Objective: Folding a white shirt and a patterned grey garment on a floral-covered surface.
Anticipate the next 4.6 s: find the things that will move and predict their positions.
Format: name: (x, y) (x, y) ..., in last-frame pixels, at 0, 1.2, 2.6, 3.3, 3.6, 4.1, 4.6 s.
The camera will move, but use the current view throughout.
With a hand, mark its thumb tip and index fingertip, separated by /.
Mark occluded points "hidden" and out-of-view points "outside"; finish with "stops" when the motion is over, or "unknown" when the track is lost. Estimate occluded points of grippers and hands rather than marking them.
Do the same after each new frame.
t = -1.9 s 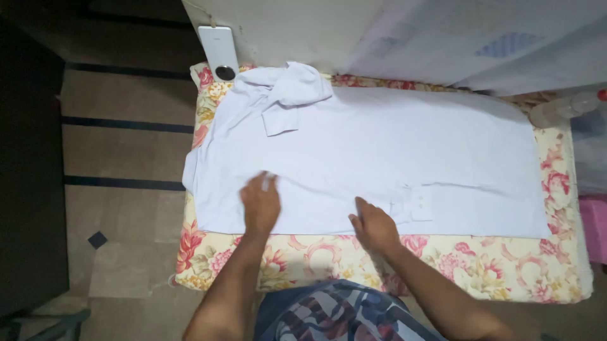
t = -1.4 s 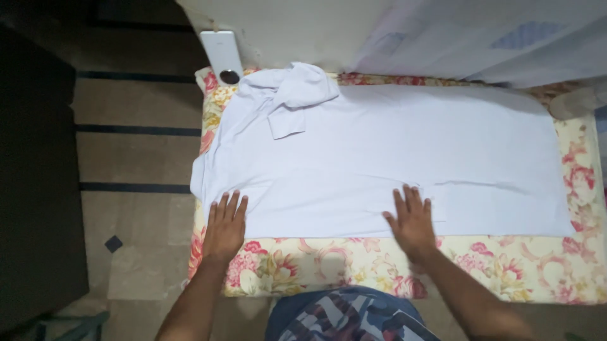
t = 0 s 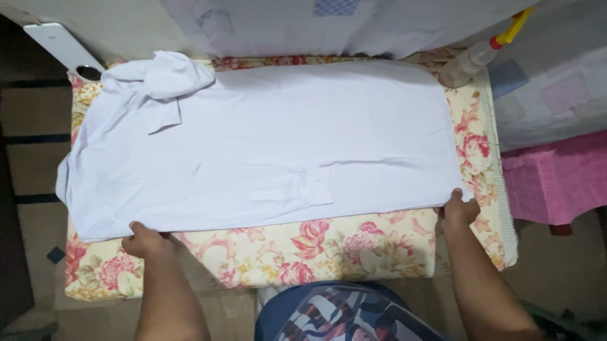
white collared shirt: (270, 147) (259, 169) (254, 161) (264, 160) (267, 163) (258, 187) (256, 203)
left hand: (132, 222)/(132, 226) (97, 257)/(60, 276) (208, 109)/(206, 94) (171, 111)/(166, 104) (168, 112)/(164, 105) (164, 174)/(166, 165) (180, 222)/(182, 209)
right hand: (456, 189)/(463, 192) (443, 211)/(474, 200) (321, 108)/(326, 86) (405, 76)/(407, 75) (408, 85)/(411, 75) (446, 137)/(448, 132) (440, 193)/(440, 187)

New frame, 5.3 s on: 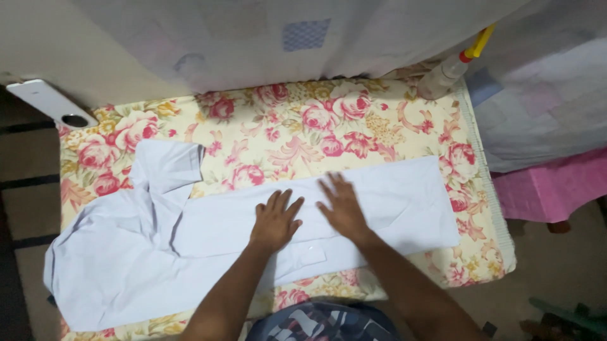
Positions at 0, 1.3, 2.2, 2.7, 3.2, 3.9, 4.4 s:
white collared shirt: (256, 237) (221, 235) (230, 235) (234, 239) (237, 240) (248, 240) (248, 238)
left hand: (300, 225)/(299, 200) (80, 235)/(81, 226) (65, 220)/(74, 221) (88, 229)/(85, 222) (113, 265)/(115, 254) (115, 229)/(117, 220) (118, 223)/(122, 215)
right hand: (321, 203)/(322, 182) (172, 177)/(167, 149) (185, 244)/(183, 246) (185, 265)/(190, 252) (204, 290)/(197, 276) (258, 243)/(274, 211) (285, 211)/(287, 212)

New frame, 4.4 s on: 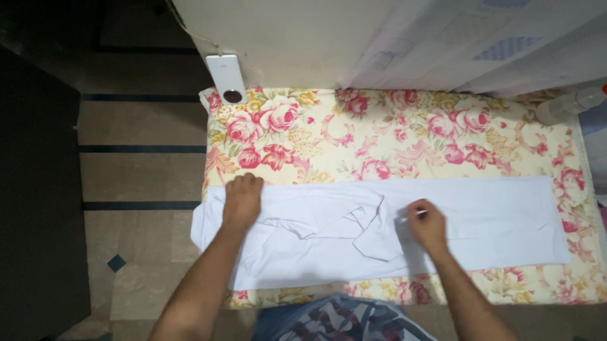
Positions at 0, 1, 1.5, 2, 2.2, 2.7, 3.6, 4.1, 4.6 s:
white collared shirt: (379, 229) (383, 226) (384, 228) (375, 229) (376, 228) (367, 225) (374, 229) (385, 230) (394, 231)
left hand: (257, 194)/(260, 187) (300, 255)/(299, 246) (313, 225)/(314, 217) (283, 216)/(285, 206) (319, 211)/(318, 199) (261, 200)/(260, 180) (436, 222)/(435, 203) (459, 228)/(442, 202) (464, 229)/(452, 209)
right hand: (410, 210)/(410, 211) (440, 196)/(445, 187) (426, 199)/(428, 201) (384, 202)/(388, 186) (322, 215)/(324, 195) (364, 197)/(387, 180) (528, 222)/(547, 212) (538, 219)/(552, 224) (547, 218)/(545, 202)

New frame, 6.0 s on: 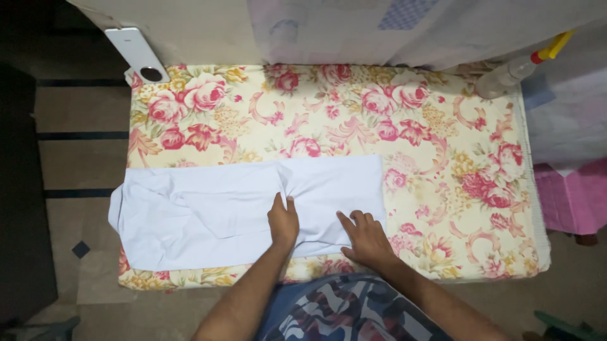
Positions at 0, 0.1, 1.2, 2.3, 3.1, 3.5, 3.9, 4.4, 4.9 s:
white collared shirt: (251, 210) (250, 211) (253, 214) (322, 204) (249, 206) (249, 204) (240, 201) (240, 199) (249, 205)
left hand: (289, 198)/(282, 193) (286, 199)/(278, 195) (387, 237)/(389, 226) (451, 234)/(464, 222) (222, 225)/(225, 193) (191, 229)/(199, 204) (180, 234)/(182, 204) (225, 191)/(221, 168) (208, 185)/(185, 166)
right hand: (344, 247)/(339, 210) (348, 249)/(339, 212) (367, 180)/(383, 175) (447, 152)/(458, 166) (230, 161)/(225, 157) (193, 169)/(186, 160) (222, 187)/(213, 176) (229, 194)/(224, 172) (300, 182)/(320, 165)

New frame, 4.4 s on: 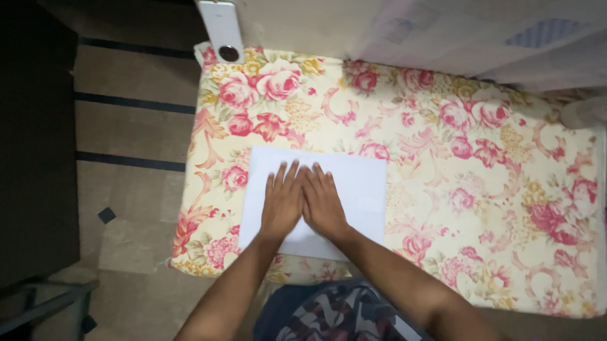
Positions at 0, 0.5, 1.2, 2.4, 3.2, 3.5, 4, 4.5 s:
left hand: (299, 192)/(299, 168) (282, 184)/(262, 161) (278, 174)/(248, 157) (258, 248)/(274, 236) (283, 199)/(270, 195) (261, 201)/(248, 194) (266, 166)/(261, 167) (257, 156)/(251, 163)
right hand: (304, 196)/(302, 174) (376, 194)/(397, 180) (379, 180)/(382, 177) (403, 232)/(396, 230) (317, 205)/(316, 195) (325, 203)/(326, 188) (319, 220)/(320, 206) (332, 245)/(329, 237)

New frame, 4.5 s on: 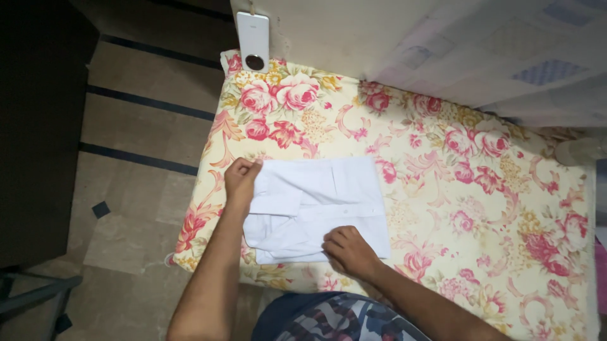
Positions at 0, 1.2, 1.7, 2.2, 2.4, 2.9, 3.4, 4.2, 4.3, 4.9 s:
white collared shirt: (318, 208) (311, 209) (310, 209) (310, 211) (312, 210) (299, 236) outside outside outside outside
left hand: (263, 163)/(257, 170) (248, 227)/(235, 220) (308, 219)/(296, 189) (273, 231)/(233, 226) (265, 224)/(237, 228) (247, 271)/(249, 260) outside outside outside outside
right hand: (327, 256)/(325, 247) (286, 263)/(292, 257) (333, 199)/(347, 176) (359, 210)/(365, 212) (362, 206)/(365, 204) (345, 214)/(341, 195) (210, 333)/(192, 319) outside outside outside

